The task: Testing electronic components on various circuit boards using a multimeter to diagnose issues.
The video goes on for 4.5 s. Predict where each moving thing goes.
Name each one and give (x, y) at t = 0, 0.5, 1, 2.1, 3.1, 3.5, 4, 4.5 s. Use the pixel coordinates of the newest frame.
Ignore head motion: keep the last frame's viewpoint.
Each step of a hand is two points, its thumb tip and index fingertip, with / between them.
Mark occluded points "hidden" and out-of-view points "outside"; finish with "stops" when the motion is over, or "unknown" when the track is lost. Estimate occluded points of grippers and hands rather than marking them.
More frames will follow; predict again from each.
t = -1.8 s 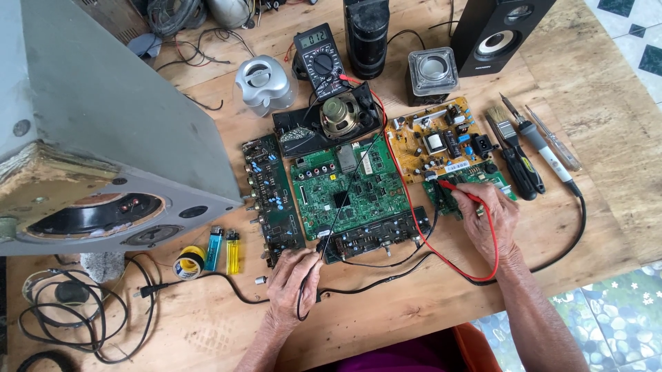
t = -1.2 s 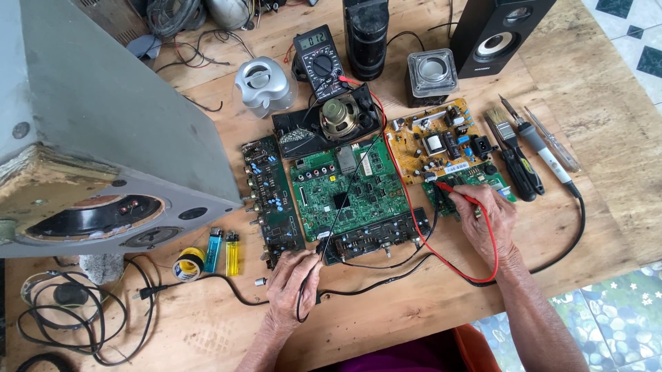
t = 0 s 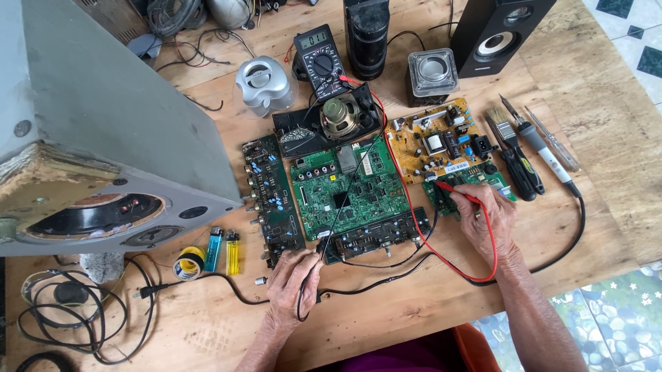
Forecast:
red multimeter probe: (454, 189) (454, 189) (453, 189) (454, 189) (454, 185) (417, 89) (353, 76) (347, 79)
black multimeter probe: (320, 255) (321, 255) (321, 255) (320, 255) (299, 255) (247, 162) (266, 112) (268, 113)
left hand: (322, 261)/(318, 255) (321, 262)/(318, 255) (321, 262)/(318, 255) (321, 262)/(318, 255) (300, 265)/(297, 255) (255, 165)/(244, 161) (278, 108)/(280, 105) (279, 109)/(280, 107)
right hand: (454, 191)/(459, 190) (455, 189)/(460, 189) (454, 189)/(462, 187) (454, 189)/(461, 188) (460, 188)/(464, 183) (437, 95)/(430, 88) (361, 72)/(355, 70) (353, 73)/(346, 71)

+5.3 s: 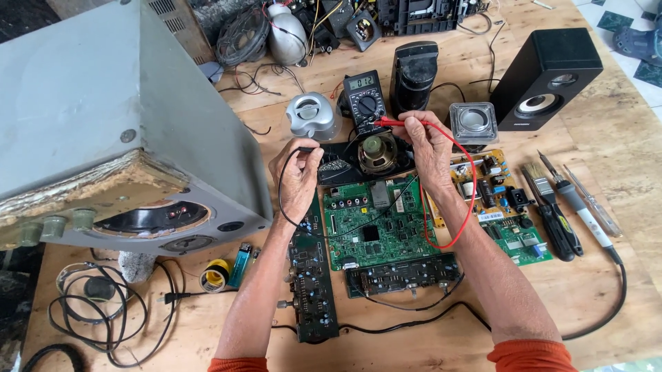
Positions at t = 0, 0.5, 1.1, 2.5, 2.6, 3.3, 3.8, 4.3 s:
red multimeter probe: (395, 123) (362, 153) (358, 153) (360, 153) (360, 153) (359, 155) stops
black multimeter probe: (309, 150) (301, 161) (301, 163) (304, 165) stops
left hand: (319, 145)/(318, 145) (310, 157)/(310, 158) (309, 158)/(311, 158) (312, 161)/(313, 159) (312, 161)/(313, 159) (316, 161)/(317, 158) (310, 164)/(310, 162) (311, 164)/(313, 161)
right hand: (408, 114)/(399, 116) (365, 141)/(359, 144) (361, 143)/(355, 144) (362, 144)/(357, 145) (363, 144)/(358, 145) (362, 147)/(357, 147) (362, 147)/(358, 147) (358, 150)/(353, 153)

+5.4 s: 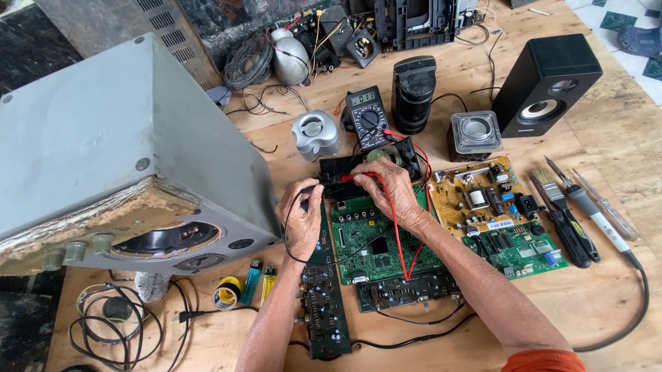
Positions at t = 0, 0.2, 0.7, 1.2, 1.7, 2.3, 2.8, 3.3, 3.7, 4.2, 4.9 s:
red multimeter probe: (357, 177) (356, 177) (357, 176) (360, 173) (360, 173) (362, 173) (364, 172) (363, 172) (362, 172) (362, 173) (376, 206)
black multimeter probe: (311, 188) (311, 189) (311, 189) (311, 188) (311, 188) (311, 188) (311, 188) (310, 188) (311, 188) (311, 190) (352, 191)
left hand: (318, 182)/(318, 179) (318, 182)/(318, 179) (317, 182)/(317, 179) (317, 182)/(317, 178) (319, 182)/(318, 179) (318, 182)/(317, 179) (318, 181)/(318, 178) (318, 182)/(318, 179) (319, 183)/(318, 180) (318, 183)/(318, 180) (353, 193)/(347, 192)
right hand: (357, 175)/(353, 173) (356, 174)/(353, 172) (357, 173)/(354, 171) (362, 168)/(359, 165) (362, 168)/(360, 165) (364, 167)/(361, 165) (364, 166)/(362, 165) (365, 166)/(362, 165) (364, 166)/(362, 165) (363, 167)/(361, 166) (360, 198)/(354, 186)

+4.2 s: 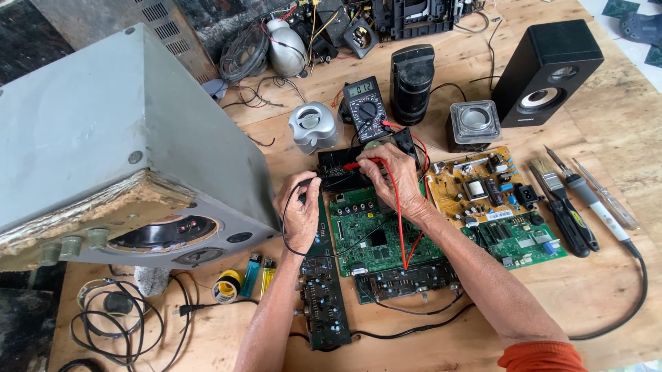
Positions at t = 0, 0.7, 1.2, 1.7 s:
red multimeter probe: (359, 164) (373, 197) (407, 156) hidden
black multimeter probe: (308, 182) (349, 183) (395, 149) hidden
left hand: (315, 175)/(315, 172) (350, 185)/(345, 184) (378, 186)/(388, 173) (434, 144)/(422, 163)
right hand: (360, 158)/(359, 157) (357, 190)/(350, 178) (396, 142)/(402, 135) unknown

